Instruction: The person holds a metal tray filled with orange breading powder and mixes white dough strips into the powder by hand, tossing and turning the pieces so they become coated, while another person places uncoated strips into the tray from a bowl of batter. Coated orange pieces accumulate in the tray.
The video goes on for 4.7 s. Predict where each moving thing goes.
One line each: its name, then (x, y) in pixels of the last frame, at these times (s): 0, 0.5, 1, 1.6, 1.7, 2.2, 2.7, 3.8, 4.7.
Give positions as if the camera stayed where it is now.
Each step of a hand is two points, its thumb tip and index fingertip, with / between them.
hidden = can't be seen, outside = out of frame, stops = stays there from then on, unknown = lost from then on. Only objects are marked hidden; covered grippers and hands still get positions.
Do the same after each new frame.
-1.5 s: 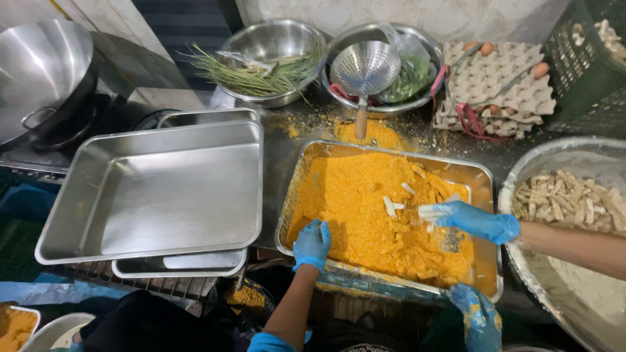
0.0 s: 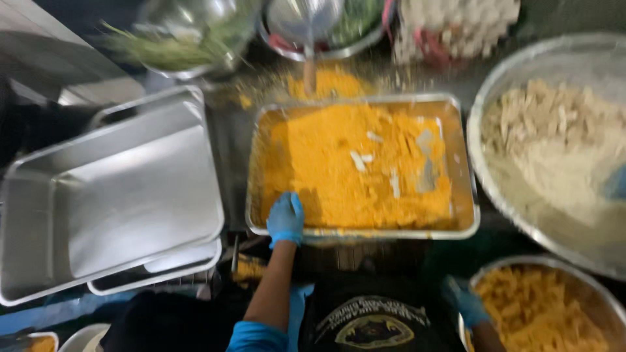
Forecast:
orange breading powder: (347, 166) (347, 166) (347, 166) (347, 166) (347, 166) (347, 166) (347, 166) (350, 182) (353, 189)
bunch of battered dough strips: (372, 161) (372, 161) (372, 161) (372, 161) (372, 161) (372, 161) (372, 161) (367, 177) (375, 201)
left hand: (296, 190)/(292, 192) (293, 199)/(289, 199) (295, 195)/(291, 196) (299, 191)/(293, 190) (299, 190)/(292, 189) (301, 189)/(294, 187) (299, 191)/(292, 189) (311, 130)/(319, 146) (282, 187)/(305, 186)
right hand: (439, 263)/(434, 270) (437, 261)/(430, 266) (429, 254)/(425, 261) (401, 178)/(375, 144) (402, 185)/(380, 150) (432, 159)/(415, 148) (414, 245)/(407, 244) (397, 133)/(405, 132) (418, 188)/(408, 202)

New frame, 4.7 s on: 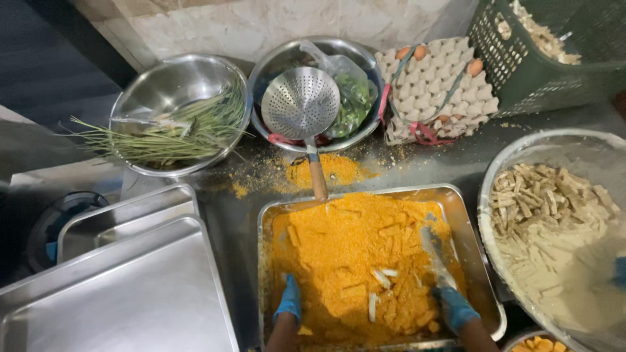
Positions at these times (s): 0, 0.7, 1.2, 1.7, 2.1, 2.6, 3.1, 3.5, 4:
orange breading powder: (357, 266) (357, 265) (365, 259) (366, 262) (356, 248) (360, 251) (359, 261) (362, 267) (366, 265)
bunch of battered dough strips: (383, 281) (384, 288) (388, 255) (398, 225) (391, 225) (377, 248) (384, 253) (393, 265) (394, 251)
left hand: (282, 273)/(305, 267) (313, 307)/(297, 295) (330, 266)/(360, 258) (291, 211)/(287, 207) (278, 205)/(273, 200) (318, 224)/(319, 230) (308, 242)/(336, 249) (282, 259)/(283, 265) (318, 253)/(339, 257)
right hand: (425, 265)/(415, 278) (420, 269)/(410, 280) (412, 262)/(387, 266) (458, 228)/(453, 225) (429, 203)/(421, 207) (390, 240)/(385, 223) (396, 244)/(384, 250) (435, 257)/(428, 262) (408, 250)/(394, 251)

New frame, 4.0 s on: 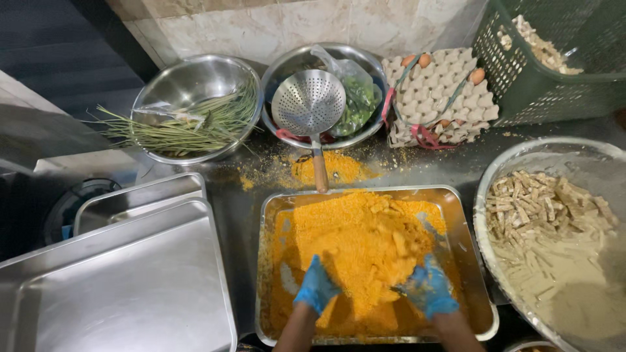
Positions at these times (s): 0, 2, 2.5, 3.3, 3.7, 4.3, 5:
orange breading powder: (362, 256) (346, 271) stops
bunch of battered dough strips: (393, 252) hidden hidden hidden hidden hidden (408, 249)
left hand: (317, 249)/(339, 255) (337, 268)/(333, 271) (326, 268)/(324, 269) (353, 258)/(365, 252) (399, 302)/(392, 282) (404, 311)/(405, 306) (421, 312)/(423, 309)

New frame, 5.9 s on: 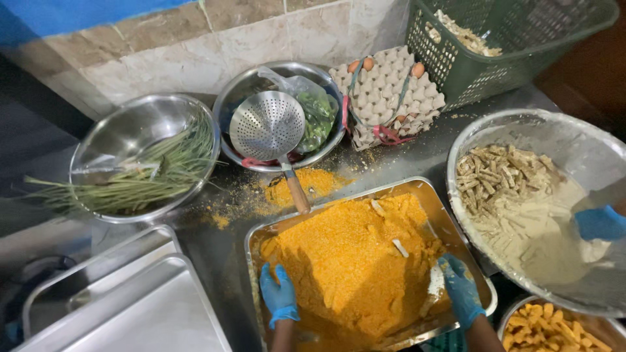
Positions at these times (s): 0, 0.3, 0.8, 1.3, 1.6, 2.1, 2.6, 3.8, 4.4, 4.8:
bunch of battered dough strips: (399, 248) (399, 248) (399, 248) (398, 249) (401, 234) (401, 234) (401, 234) (398, 239) hidden hidden
left hand: (278, 259)/(264, 257) (273, 261)/(258, 259) (271, 243)/(276, 250) (297, 258)/(299, 266) (279, 282)/(282, 288) (293, 266)/(282, 260) (308, 220)/(303, 215) (345, 253)/(353, 251) (278, 317)/(283, 319) (295, 307)/(320, 292)
right hand: (436, 256)/(439, 249) (427, 248)/(431, 240) (401, 199)/(391, 203) (399, 229)/(391, 232) (435, 270)/(431, 261) (419, 296)/(406, 294) (420, 295)/(403, 293) (432, 263)/(418, 257) (374, 286)/(374, 280) (350, 282)/(339, 268)

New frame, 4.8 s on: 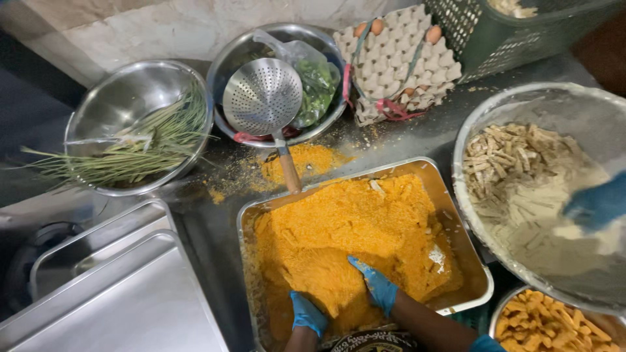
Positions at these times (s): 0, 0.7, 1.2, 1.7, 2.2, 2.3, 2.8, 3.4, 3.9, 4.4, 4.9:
left hand: (291, 282)/(316, 268) (301, 283)/(322, 283) (317, 271)/(327, 272) (315, 270)/(329, 270) (312, 265)/(327, 265) (313, 265)/(328, 266) (307, 231)/(301, 226) (311, 212)/(298, 201) (304, 203)/(294, 196) (313, 196)/(311, 208) (334, 212)/(364, 213)
right hand: (344, 262)/(335, 247) (407, 240)/(398, 235) (381, 252)/(383, 218) (371, 251)/(376, 219) (368, 250)/(363, 221) (365, 252)/(355, 225) (380, 280)/(381, 267) (363, 266)/(372, 259) (364, 263)/(368, 258) (342, 256)/(334, 253) (403, 229)/(391, 222)

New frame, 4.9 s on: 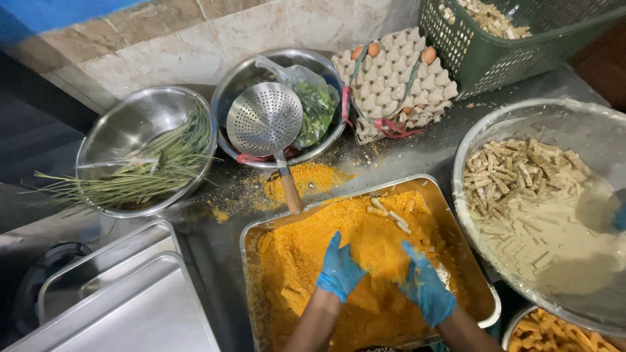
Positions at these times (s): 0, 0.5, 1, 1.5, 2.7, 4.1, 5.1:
bunch of battered dough strips: (393, 217) (392, 212) (366, 228) (384, 239) (385, 248) (381, 250) (384, 234)
left hand: (336, 230)/(367, 230) (271, 238)/(252, 232) (294, 208)/(300, 216) (272, 245)/(277, 258) (278, 285)/(277, 298) (313, 262)/(335, 261) (337, 268)/(365, 258)
right hand: (407, 246)/(394, 239) (412, 189)/(415, 185) (366, 194)/(360, 198) (398, 213)/(400, 211) (407, 283)/(394, 270) (424, 241)/(408, 241) (414, 251)/(392, 244)

